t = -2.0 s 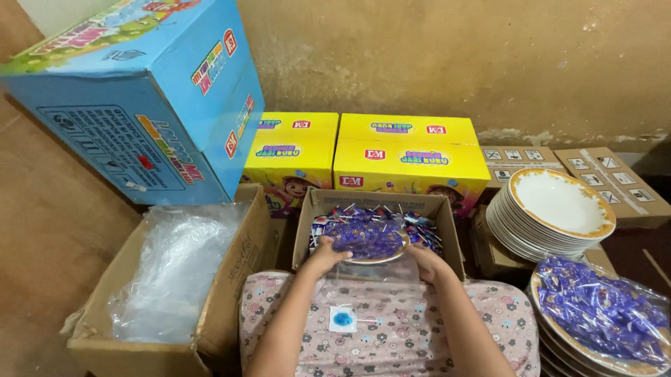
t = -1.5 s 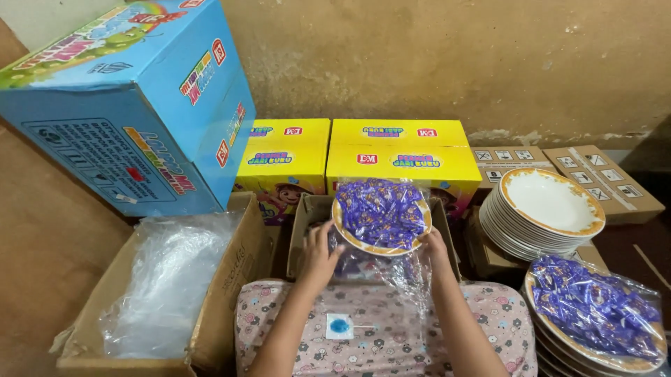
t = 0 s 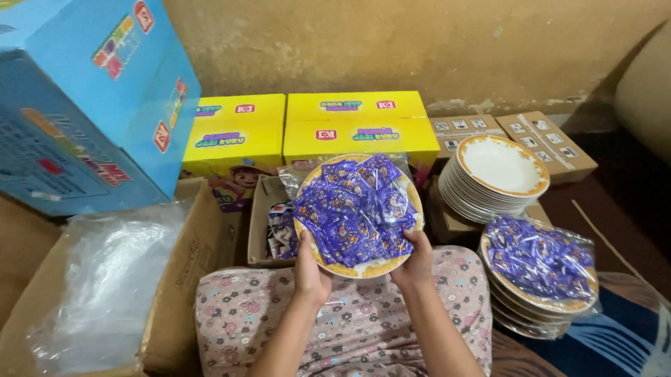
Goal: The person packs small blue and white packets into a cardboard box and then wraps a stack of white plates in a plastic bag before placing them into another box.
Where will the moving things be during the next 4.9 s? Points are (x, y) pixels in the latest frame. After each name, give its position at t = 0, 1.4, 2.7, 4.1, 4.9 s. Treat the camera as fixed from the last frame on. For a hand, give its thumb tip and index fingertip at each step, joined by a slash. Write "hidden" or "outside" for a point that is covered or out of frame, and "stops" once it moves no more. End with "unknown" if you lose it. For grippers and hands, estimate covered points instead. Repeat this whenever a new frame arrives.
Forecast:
plastic-wrapped plate of purple lollipops: (359, 215) (532, 248) (530, 236) stops
white plate with orange rim: (502, 167) (502, 167) (466, 154) (356, 209) (323, 219)
clear plastic bag: hidden hidden hidden (186, 245) (285, 202)
left hand: (303, 230)/(317, 224) (476, 238)/(463, 220) (428, 166)/(414, 149) (233, 240)/(214, 233) (294, 222)/(296, 225)
right hand: (402, 227)/(397, 211) (574, 258)/(602, 255) (519, 151)/(527, 158) (325, 206)/(323, 201) (366, 146)/(330, 155)

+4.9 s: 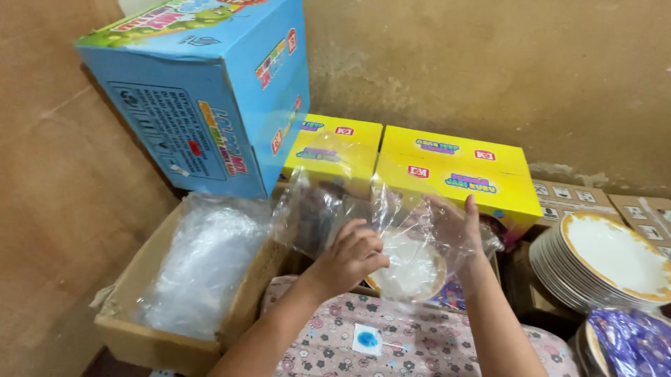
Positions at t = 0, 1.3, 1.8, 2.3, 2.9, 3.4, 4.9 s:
white plate with orange rim: (405, 267) (405, 267) (429, 294) (414, 329) (404, 325) (406, 313) (426, 283)
clear plastic bag: (372, 230) (414, 210) (418, 210) (423, 217) (423, 219) (414, 222) (414, 214)
left hand: (380, 254)/(381, 257) (369, 240)/(366, 237) (372, 249)/(370, 243) (362, 246)/(366, 236) (364, 243)/(358, 240) (358, 237)/(360, 240) (371, 278)/(365, 264)
right hand: (472, 195)/(426, 194) (432, 245)/(444, 239) (465, 274)/(463, 254) (439, 296)/(433, 267) (435, 297)/(428, 273) (441, 294)/(441, 282) (469, 288)/(470, 276)

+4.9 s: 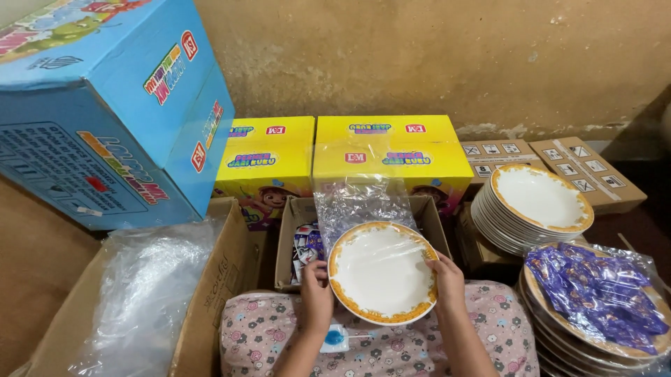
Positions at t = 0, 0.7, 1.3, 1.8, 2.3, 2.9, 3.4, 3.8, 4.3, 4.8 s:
white plate with orange rim: (384, 272) (377, 261) (350, 264) (344, 256) (344, 257) (363, 271) (363, 263) (368, 273) (365, 274) (359, 265)
clear plastic bag: (363, 204) (364, 240) (367, 272) (360, 263) (359, 265) (368, 277) (368, 271) (370, 278) (367, 283) (364, 274)
left hand: (334, 279)/(325, 266) (348, 289)/(354, 281) (311, 273)/(320, 266) (336, 294)/(329, 281) (318, 270)/(325, 274) (313, 267)/(319, 265) (327, 283)/(330, 273) (323, 279)/(326, 267) (312, 281)/(310, 273) (321, 290)/(321, 284)
right hand: (427, 265)/(427, 252) (425, 258)/(422, 268) (417, 261)/(415, 260) (403, 279)/(406, 268) (411, 279)/(404, 269) (415, 271)/(413, 262) (413, 276)/(415, 268) (418, 269)/(418, 262) (410, 275)/(410, 278) (413, 281)/(411, 275)

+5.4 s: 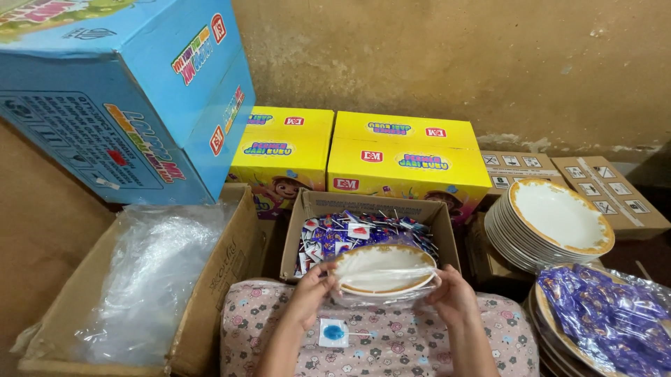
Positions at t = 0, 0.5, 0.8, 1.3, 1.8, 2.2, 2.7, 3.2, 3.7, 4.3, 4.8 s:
white plate with orange rim: (383, 270) (385, 274) (388, 273) (392, 262) (373, 262) (374, 261) (370, 260) (370, 261) (367, 254) stops
clear plastic bag: (383, 279) (386, 280) (391, 279) (393, 259) (374, 265) (375, 263) (374, 263) (374, 264) (370, 258) stops
small bunch of purple-wrapped lollipops: hidden hidden hidden hidden hidden hidden hidden hidden (318, 223) (328, 243) (354, 243)
left hand: (332, 277)/(337, 271) (349, 271)/(353, 256) (375, 279)/(367, 276) (381, 241)/(382, 246) (323, 232)/(327, 224) (324, 264)/(330, 240) (327, 267)/(326, 236) (310, 250)/(311, 249) (313, 230)/(317, 226) (330, 238)/(331, 233) (351, 235)/(342, 231)
right hand: (433, 278)/(444, 269) (427, 272)/(427, 280) (429, 273)/(425, 276) (404, 263)/(418, 248) (403, 270)/(403, 256) (426, 257)/(418, 254) (425, 256)/(419, 253) (422, 261)/(417, 257) (419, 258)/(414, 256) (378, 265)/(377, 255) (361, 271)/(359, 272)

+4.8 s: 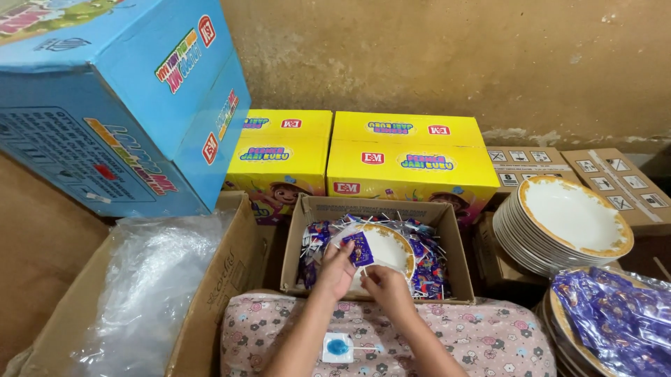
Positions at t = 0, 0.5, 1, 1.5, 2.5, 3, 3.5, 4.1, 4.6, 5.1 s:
clear plastic bag: (375, 260) (369, 268) (369, 267) (368, 271) (370, 264) stops
small bunch of purple-wrapped lollipops: (355, 248) (355, 267) (358, 272) (363, 275) (351, 252) (350, 252) (358, 252) stops
left hand: (352, 241)/(342, 235) (330, 250)/(332, 240) (343, 248)/(351, 240) (347, 284)/(334, 269) (344, 264)/(345, 265) stops
right hand: (364, 277)/(362, 278) (384, 279)/(396, 278) (376, 279)/(379, 292) (389, 283)/(402, 267) (351, 281)/(351, 269) (338, 272)/(345, 267) (353, 280)/(370, 275) (371, 269)/(374, 257) (376, 278)/(377, 276) (369, 270)/(375, 268)

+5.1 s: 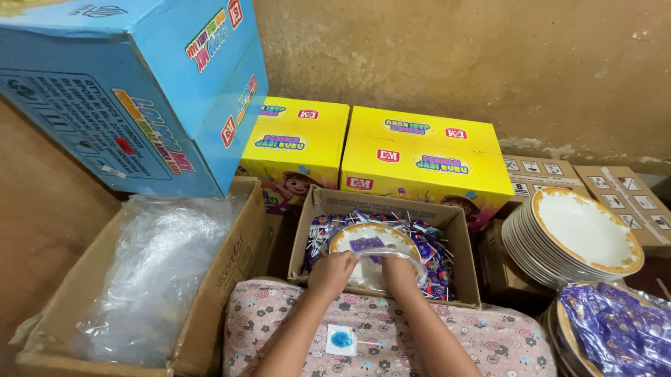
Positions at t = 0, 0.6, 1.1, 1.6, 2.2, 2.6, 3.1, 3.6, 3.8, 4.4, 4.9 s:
white plate with orange rim: (374, 256) (383, 268) (378, 264) (378, 262) (370, 259) (372, 259) (371, 258) (372, 259) (372, 259) (370, 264) (373, 264)
small bunch of purple-wrapped lollipops: (370, 247) (375, 261) (371, 249) (371, 246) (366, 243) (364, 241) (362, 239) (363, 240) (363, 240) (361, 246) (362, 246)
purple-wrapped lollipop: hidden hidden hidden hidden (405, 272) (390, 277) (372, 260) (357, 257) stops
left hand: (354, 262)/(353, 265) (348, 250)/(353, 257) (352, 253)/(354, 258) (351, 251)/(353, 256) (351, 249)/(353, 256) (351, 250)/(357, 259) (354, 249)/(356, 256) (353, 250)/(354, 260) (353, 250)/(354, 260) (352, 252)/(353, 263) (356, 255)/(356, 266)
right hand: (376, 268)/(382, 268) (373, 283)/(384, 288) (414, 268)/(411, 268) (414, 248)/(420, 252) (415, 270)/(406, 268) (388, 283)/(392, 284) (374, 274)/(373, 273) (361, 277)/(351, 268) (367, 280)/(367, 276) (350, 279)/(346, 279) (412, 243)/(404, 241)

